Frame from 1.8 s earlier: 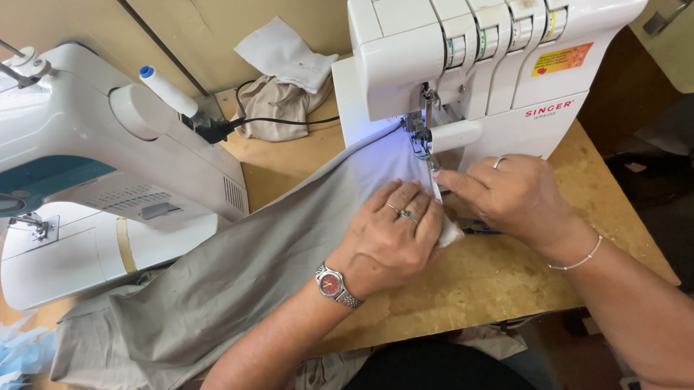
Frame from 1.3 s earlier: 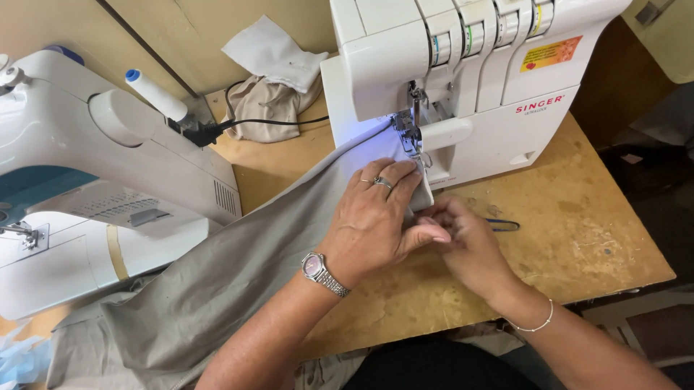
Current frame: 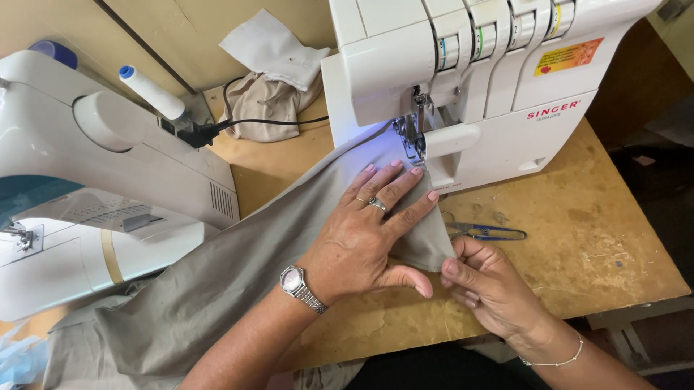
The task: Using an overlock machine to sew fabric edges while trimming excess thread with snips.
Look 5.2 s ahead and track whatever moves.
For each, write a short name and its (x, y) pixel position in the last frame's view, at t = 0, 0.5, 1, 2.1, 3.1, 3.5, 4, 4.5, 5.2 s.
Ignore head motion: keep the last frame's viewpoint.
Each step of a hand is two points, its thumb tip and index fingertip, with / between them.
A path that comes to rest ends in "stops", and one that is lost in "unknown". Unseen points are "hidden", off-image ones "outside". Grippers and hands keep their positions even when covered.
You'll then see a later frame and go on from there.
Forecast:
grey fabric garment: (239, 273) (232, 273) (229, 269) (206, 273) (169, 305) (152, 318) (155, 327) (136, 348) (178, 349)
blue thread snips: (486, 232) (486, 232) (486, 232) (486, 232) (462, 241) (479, 236) (424, 210) (387, 163) (522, 219)
bunch of thread and fabric trimmings: hidden hidden hidden hidden (426, 220) (426, 220) (426, 220) (426, 220) (413, 231)
left hand: (432, 297)/(435, 194) (417, 283)/(429, 185) (429, 314)/(426, 210) (414, 277)/(422, 186) (403, 211)/(379, 144) (400, 184)/(376, 131) (343, 147)/(333, 130) (338, 183)/(328, 192) (305, 350)/(301, 322)
right hand: (445, 264)/(454, 268) (436, 244)/(440, 263) (431, 229)/(442, 248) (464, 256)/(456, 268) (480, 256)/(476, 228) (512, 241)/(489, 225) (433, 224)/(432, 191) (412, 180)/(410, 182) (430, 224)/(437, 221)

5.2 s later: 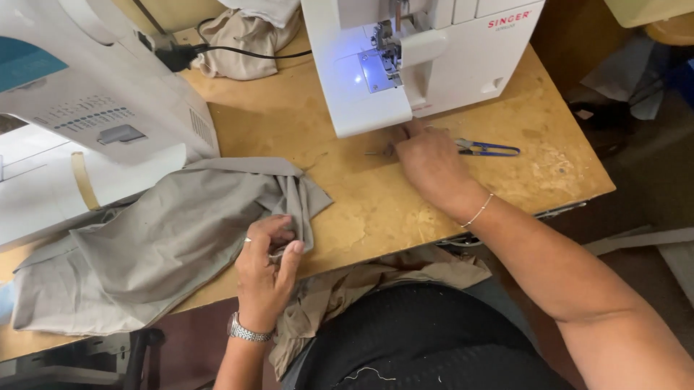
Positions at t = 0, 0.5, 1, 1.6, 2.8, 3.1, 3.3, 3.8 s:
grey fabric garment: (168, 244) (202, 227) (163, 254) (124, 302) (164, 235) (174, 230) (163, 244) (163, 244)
beige buttoned shirt: (352, 284) (352, 284) (352, 284) (352, 284) (352, 284) (352, 284) (352, 284) (302, 321)
bunch of thread and fabric trimmings: (388, 151) (664, 125) hidden hidden hidden hidden hidden hidden
left hand: (293, 242)/(288, 222) (332, 262)/(310, 232) (323, 263)/(312, 264) (312, 306)/(305, 293) (278, 273)/(282, 259) (278, 249)/(255, 214) (250, 300)/(243, 286) (291, 374)/(290, 368)
right hand: (403, 141)/(409, 139) (685, 112)/(673, 116) (507, 211)/(474, 226) (370, 315)/(319, 260) (335, 228)/(318, 230) (356, 243)/(335, 224) (343, 263)/(322, 253) (310, 343)/(304, 337)

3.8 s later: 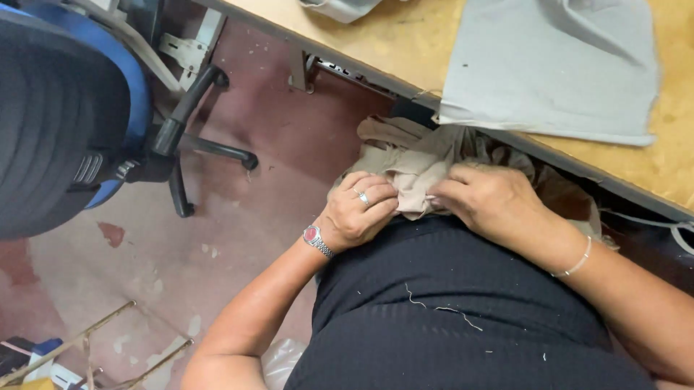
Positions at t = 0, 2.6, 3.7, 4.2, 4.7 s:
beige buttoned shirt: (423, 171) outside outside (592, 338) (626, 319)
left hand: (404, 211)/(397, 204) (515, 259)/(557, 244) (131, 26)/outside outside/(617, 211) (583, 289)/(652, 275)
right hand: (438, 199)/(435, 188) outside unknown

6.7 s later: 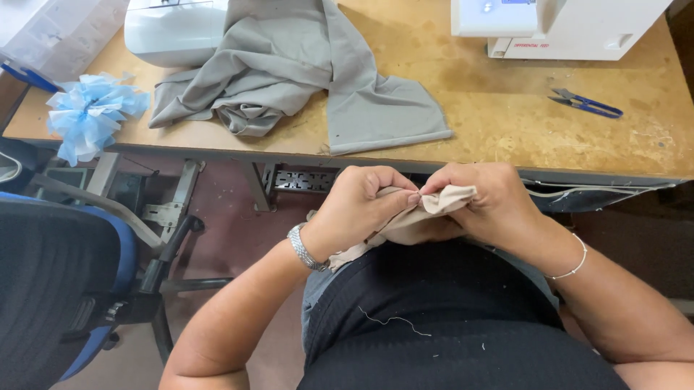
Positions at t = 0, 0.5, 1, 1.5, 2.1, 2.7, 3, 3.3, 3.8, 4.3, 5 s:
beige buttoned shirt: (418, 219) (407, 227) (407, 229) (408, 227) (407, 230) (407, 237) (406, 239) (407, 236) (425, 232) (414, 228) (421, 201)
left hand: (412, 197)/(416, 196) (409, 214)/(414, 220) (411, 219)/(411, 211) (413, 224)/(414, 205) (412, 217)/(408, 218) (425, 208)/(427, 221) (413, 207)/(417, 219) (420, 214)/(428, 231) (419, 237)/(427, 228) (416, 242)/(423, 241) (307, 119)/(309, 116)
right hand: (425, 197)/(426, 190) (420, 230)/(417, 228) (419, 220)/(423, 216) (421, 227)/(420, 218) (417, 218)/(413, 216) (415, 238)/(418, 231) (415, 241)/(413, 234) (426, 271)/(417, 243) (442, 272)/(435, 263) (427, 254)/(421, 242) (481, 160)/(475, 164)

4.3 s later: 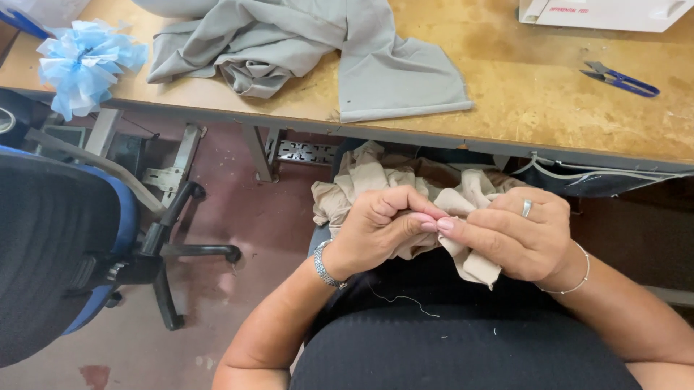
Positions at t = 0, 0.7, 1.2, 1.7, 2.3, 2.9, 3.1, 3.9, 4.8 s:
beige buttoned shirt: (434, 206) (444, 177) (442, 12) (451, 47) outside (466, 49) (471, 43) (461, 52) (460, 53)
left hand: (434, 220)/(442, 219) (326, 78)/(328, 75) outside outside outside outside outside (562, 10)/outside outside
right hand: (446, 233)/(440, 220) (513, 136)/(505, 140) outside outside outside/(492, 15) (505, 77)/(490, 79) (520, 69)/(498, 68) outside (555, 22)/(545, 36)

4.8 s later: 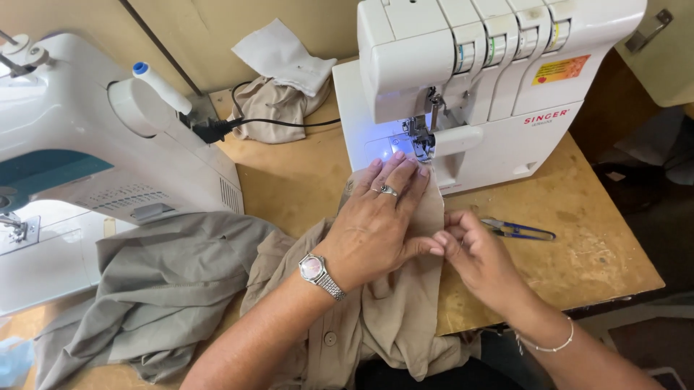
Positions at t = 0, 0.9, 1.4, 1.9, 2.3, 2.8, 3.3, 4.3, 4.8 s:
beige buttoned shirt: (363, 303) (374, 297) (367, 299) (366, 296) (365, 266) (352, 255) (368, 269) (346, 250) (341, 245)
left hand: (445, 251)/(422, 170) (443, 262)/(435, 168) (441, 286)/(442, 196) (437, 255)/(436, 176) (332, 292)/(331, 297) (180, 168)/(185, 159) (362, 210)/(369, 197) (447, 279)/(429, 195) (444, 255)/(421, 178)
right hand: (439, 238)/(437, 230) (435, 302)/(420, 295) (433, 308)/(424, 310) (432, 320)/(421, 315) (427, 322)/(418, 319) (431, 301)/(417, 303) (425, 313)/(418, 316) (434, 321)/(418, 319) (444, 328)/(423, 318)

